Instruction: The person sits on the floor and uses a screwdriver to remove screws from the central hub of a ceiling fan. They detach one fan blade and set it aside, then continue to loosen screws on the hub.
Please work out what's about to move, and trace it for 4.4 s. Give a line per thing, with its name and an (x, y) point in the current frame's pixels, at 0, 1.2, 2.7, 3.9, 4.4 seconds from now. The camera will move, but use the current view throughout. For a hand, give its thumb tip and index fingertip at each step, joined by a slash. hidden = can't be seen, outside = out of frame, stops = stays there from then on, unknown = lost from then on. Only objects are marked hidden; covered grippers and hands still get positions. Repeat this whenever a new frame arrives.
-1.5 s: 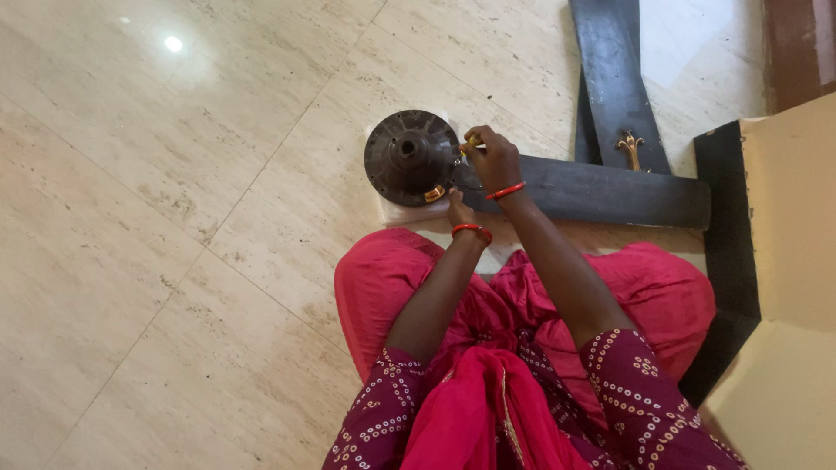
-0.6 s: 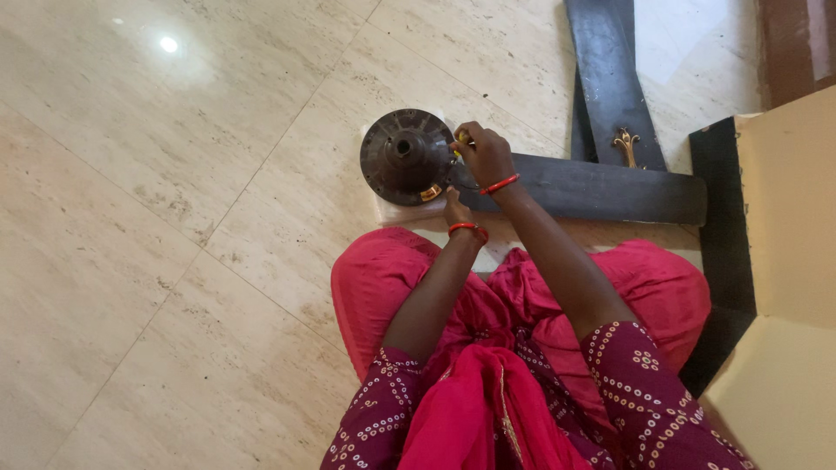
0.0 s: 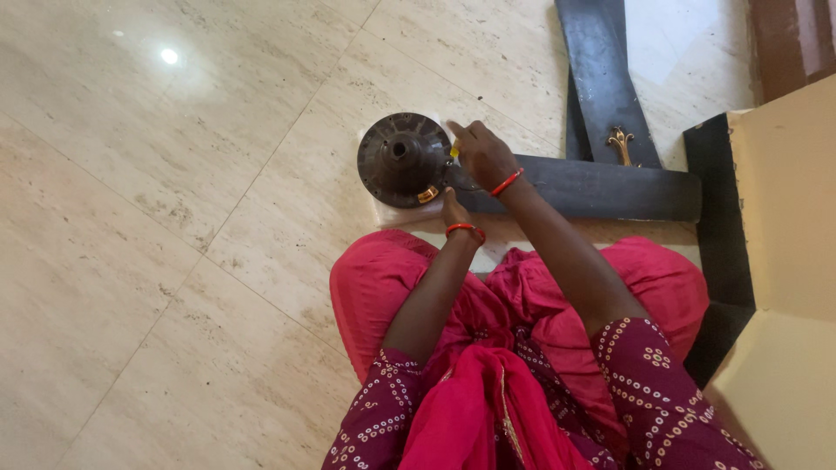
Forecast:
left hand: (448, 189)/(454, 190) (489, 220)/(482, 186) (496, 219)/(473, 184) stops
right hand: (461, 152)/(450, 125) (453, 138)/(448, 127) (454, 135)/(454, 124) (458, 143)/(459, 134) (460, 137)/(457, 127)

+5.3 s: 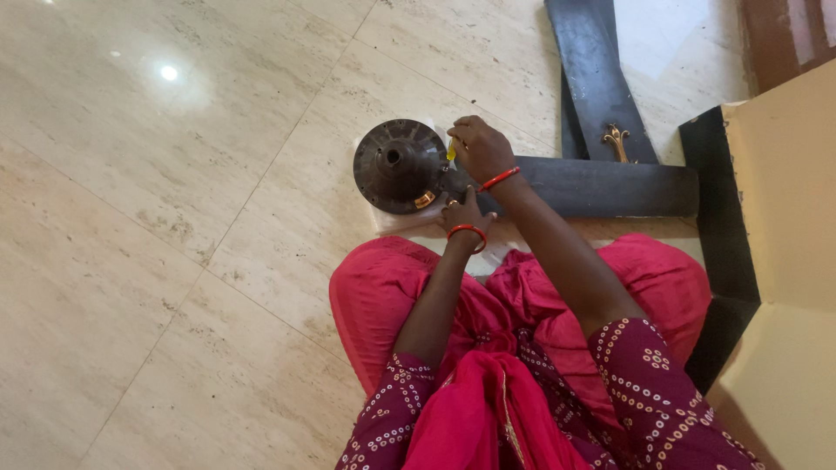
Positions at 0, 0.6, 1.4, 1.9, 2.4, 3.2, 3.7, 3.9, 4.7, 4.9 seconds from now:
right hand: (451, 140)/(448, 131) (456, 145)/(445, 133) (449, 148)/(470, 148) (456, 143)/(446, 129) (450, 146)/(447, 134) (448, 145)/(452, 141) (440, 132)/(455, 126) (450, 137)/(452, 127) (434, 135)/(455, 141) (440, 139)/(444, 124)

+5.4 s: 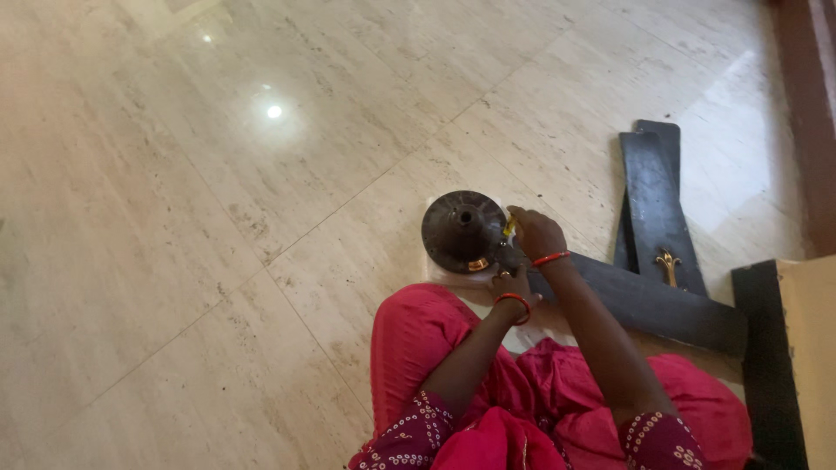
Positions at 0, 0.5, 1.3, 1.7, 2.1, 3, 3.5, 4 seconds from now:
left hand: (540, 297)/(522, 264) (539, 298)/(520, 268) (538, 299)/(520, 274) (540, 300)/(523, 269) (540, 302)/(521, 279) (547, 301)/(526, 283) stops
right hand: (516, 224)/(510, 209) (502, 222)/(519, 229) (493, 231)/(508, 231) (517, 235)/(520, 237) (516, 253)/(516, 254) (512, 247)/(517, 252) (519, 241)/(522, 239) (513, 246)/(516, 249)

